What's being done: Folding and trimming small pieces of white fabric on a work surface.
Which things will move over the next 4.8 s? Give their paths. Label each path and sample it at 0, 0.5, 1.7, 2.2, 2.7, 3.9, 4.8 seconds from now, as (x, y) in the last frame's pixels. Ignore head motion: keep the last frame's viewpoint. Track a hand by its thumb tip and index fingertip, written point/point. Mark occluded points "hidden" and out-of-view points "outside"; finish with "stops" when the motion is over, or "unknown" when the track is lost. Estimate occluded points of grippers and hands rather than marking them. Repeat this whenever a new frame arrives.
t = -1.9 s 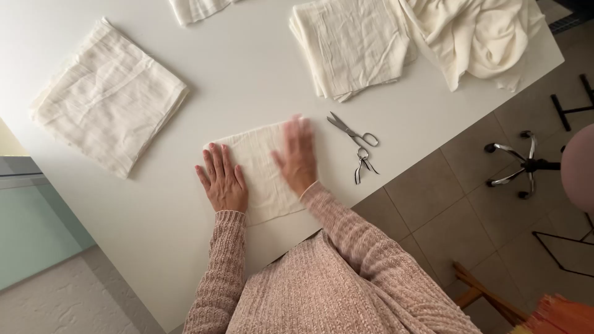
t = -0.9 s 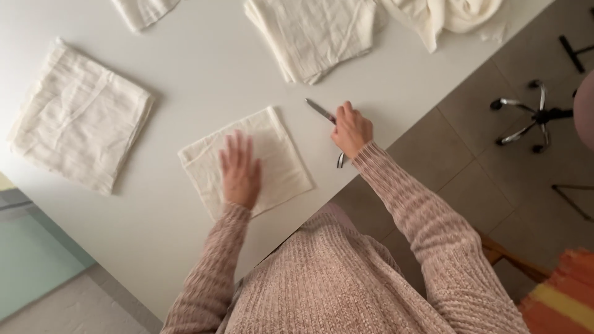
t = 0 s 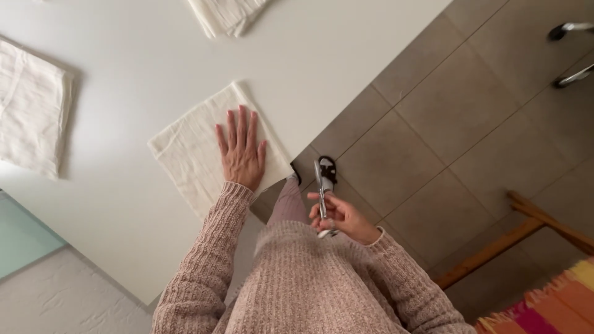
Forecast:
large metal scissors with ribbon: (321, 197) (314, 202) (305, 190) (303, 181) (303, 185) (299, 186) (296, 187)
white fabric square: (220, 151) (228, 148) (232, 149) (234, 154) (235, 155) (233, 167) (231, 180)
left hand: (266, 139)/(255, 111) (265, 137)/(255, 110) (269, 139)/(253, 112) (273, 145)/(256, 117) (274, 147)/(257, 119) (275, 159)/(262, 132) (275, 173)/(266, 147)
right hand: (319, 225)/(310, 194) (320, 218)/(306, 217) (308, 203)/(299, 207) (309, 193)/(288, 200) (312, 195)/(293, 204) (302, 196)/(294, 204) (300, 200)/(293, 207)

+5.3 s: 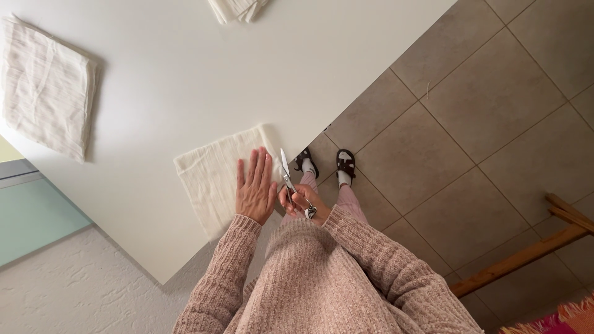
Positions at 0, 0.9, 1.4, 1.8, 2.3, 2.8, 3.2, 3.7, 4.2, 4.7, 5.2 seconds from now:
large metal scissors with ribbon: (290, 184) (290, 179) (290, 175) (292, 170) (292, 162) (305, 98) (292, 72) (253, 86) stops
white fabric square: (229, 182) (233, 184) (233, 183) (233, 182) (237, 181) (213, 165) (220, 153) (202, 167) (78, 126) (48, 86) (34, 86)
left hand: (276, 181)/(270, 154) (276, 189)/(275, 160) (276, 189)/(275, 160) (275, 189)/(273, 160) (275, 189)/(273, 159) (228, 151)/(210, 129) (150, 164)/(119, 156) (121, 183)/(109, 179) outside outside outside
right hand: (294, 195)/(284, 202) (290, 189)/(286, 197) (286, 185)/(285, 192) (283, 184)/(290, 187) (279, 177)/(289, 179) (304, 122)/(298, 87) (282, 98)/(271, 68) (153, 147)/(146, 127) (8, 78)/(1, 69) outside outside

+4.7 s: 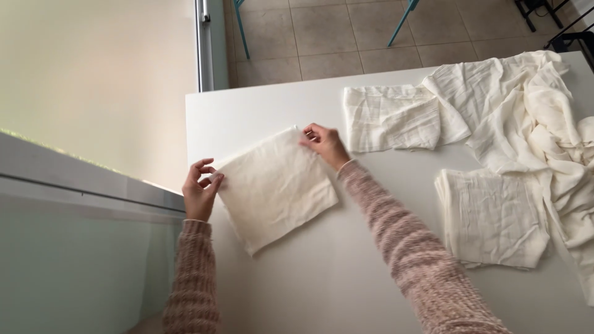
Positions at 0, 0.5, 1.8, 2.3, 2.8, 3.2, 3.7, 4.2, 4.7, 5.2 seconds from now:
white fabric square: (276, 188) (264, 180) (268, 194) stops
white fabric square: (493, 219) (493, 219) (505, 199) outside outside (464, 323) (367, 332) (372, 301) (365, 303) (372, 298)
left hand: (222, 175)/(210, 159) (265, 183)/(256, 160) (503, 203)/(499, 197) outside outside (402, 316)/(418, 307) (349, 290)/(351, 289) (438, 279)/(437, 259) (381, 310)/(373, 285) (322, 286)/(322, 273)
right hand: (299, 140)/(302, 132) (264, 179)/(266, 155) outside outside outside outside outside outside (383, 316)/(388, 289) (390, 322)/(391, 292)

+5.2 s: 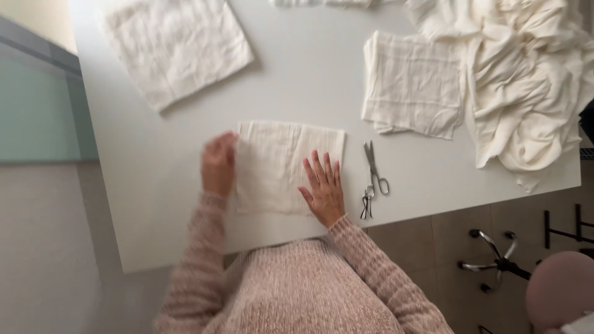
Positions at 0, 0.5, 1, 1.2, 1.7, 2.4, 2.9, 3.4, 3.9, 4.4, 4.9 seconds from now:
white fabric square: (288, 169) (293, 171) (294, 173) (295, 174) (296, 178) (261, 192) (255, 194) (252, 184) (252, 186) stops
left hand: (235, 151)/(236, 137) (251, 132)/(245, 129) (253, 138)/(254, 134) (257, 142)/(255, 141) (277, 154)/(266, 137) (302, 234)/(304, 227) (292, 234)/(290, 223) (223, 210)/(219, 205) (242, 221)/(239, 210) (218, 222)/(220, 220) (208, 222)/(214, 233)
right hand: (297, 186)/(303, 159) (300, 190)/(303, 165) (303, 190)/(305, 166) (303, 189)/(306, 166) (269, 154)/(265, 137) (326, 141)/(324, 140) (291, 139)/(292, 133) (219, 135)/(218, 129) (236, 131)/(234, 125) (229, 140)/(229, 137) (229, 141)/(230, 136)

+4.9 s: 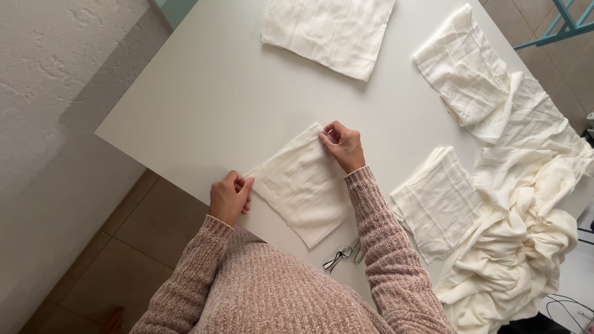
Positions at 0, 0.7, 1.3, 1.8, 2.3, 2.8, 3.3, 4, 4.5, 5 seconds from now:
large metal scissors with ribbon: (357, 245) (357, 245) (357, 245) (357, 245) (357, 245) (357, 245) (341, 252) (313, 298) (271, 280) (276, 284)
white fabric square: (304, 186) (312, 185) (308, 180) (315, 187) (314, 185) (313, 185) (318, 184) (318, 195) (316, 204) (317, 208)
left hand: (253, 179)/(246, 190) (315, 160)/(324, 141) (317, 163)/(321, 136) (309, 160)/(317, 138) (312, 159)/(320, 138) (313, 157)/(319, 133) (319, 216)/(335, 200) (321, 210)/(336, 189) (327, 242)/(343, 224) (324, 245)/(341, 229)
right hand: (320, 136)/(324, 133) (331, 148)/(337, 132) (353, 190)/(363, 176) (289, 161)/(312, 139) (297, 184)/(332, 168) (313, 219)/(340, 205) (337, 257)/(349, 256) (307, 322)/(312, 288) (262, 293)/(253, 276) (272, 297)/(260, 277)

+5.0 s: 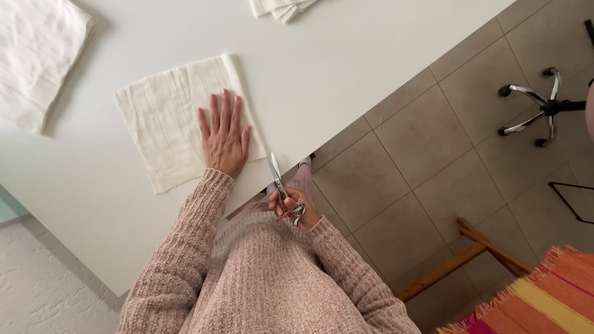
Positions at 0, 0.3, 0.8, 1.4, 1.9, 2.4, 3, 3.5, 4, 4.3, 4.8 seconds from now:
large metal scissors with ribbon: (280, 187) (281, 186) (283, 187) (282, 189) (284, 190) (286, 188) (283, 184) (285, 181) (283, 175) (282, 174) (281, 169)
white fabric square: (188, 122) (203, 133) (203, 135) (206, 140) (214, 149) (220, 156) (222, 156) (222, 156) (221, 158) stops
left hand: (250, 124)/(239, 96) (262, 137)/(250, 109) (261, 139)/(247, 111) (263, 144)/(250, 116) (268, 156)/(258, 128) (273, 167)/(267, 140) (274, 173)/(269, 145) (273, 174)/(270, 146) (273, 140)/(279, 118) (273, 146)/(277, 121) (271, 147)/(275, 121)
right hand: (288, 199)/(273, 197) (289, 198)/(271, 198) (291, 197)/(274, 204) (290, 201)/(273, 209) (289, 201)/(280, 209) (292, 200)/(276, 206) (290, 196)/(275, 202) (285, 194)/(280, 201) (284, 187)/(270, 191) (281, 186)/(272, 193) (278, 180)/(271, 188)

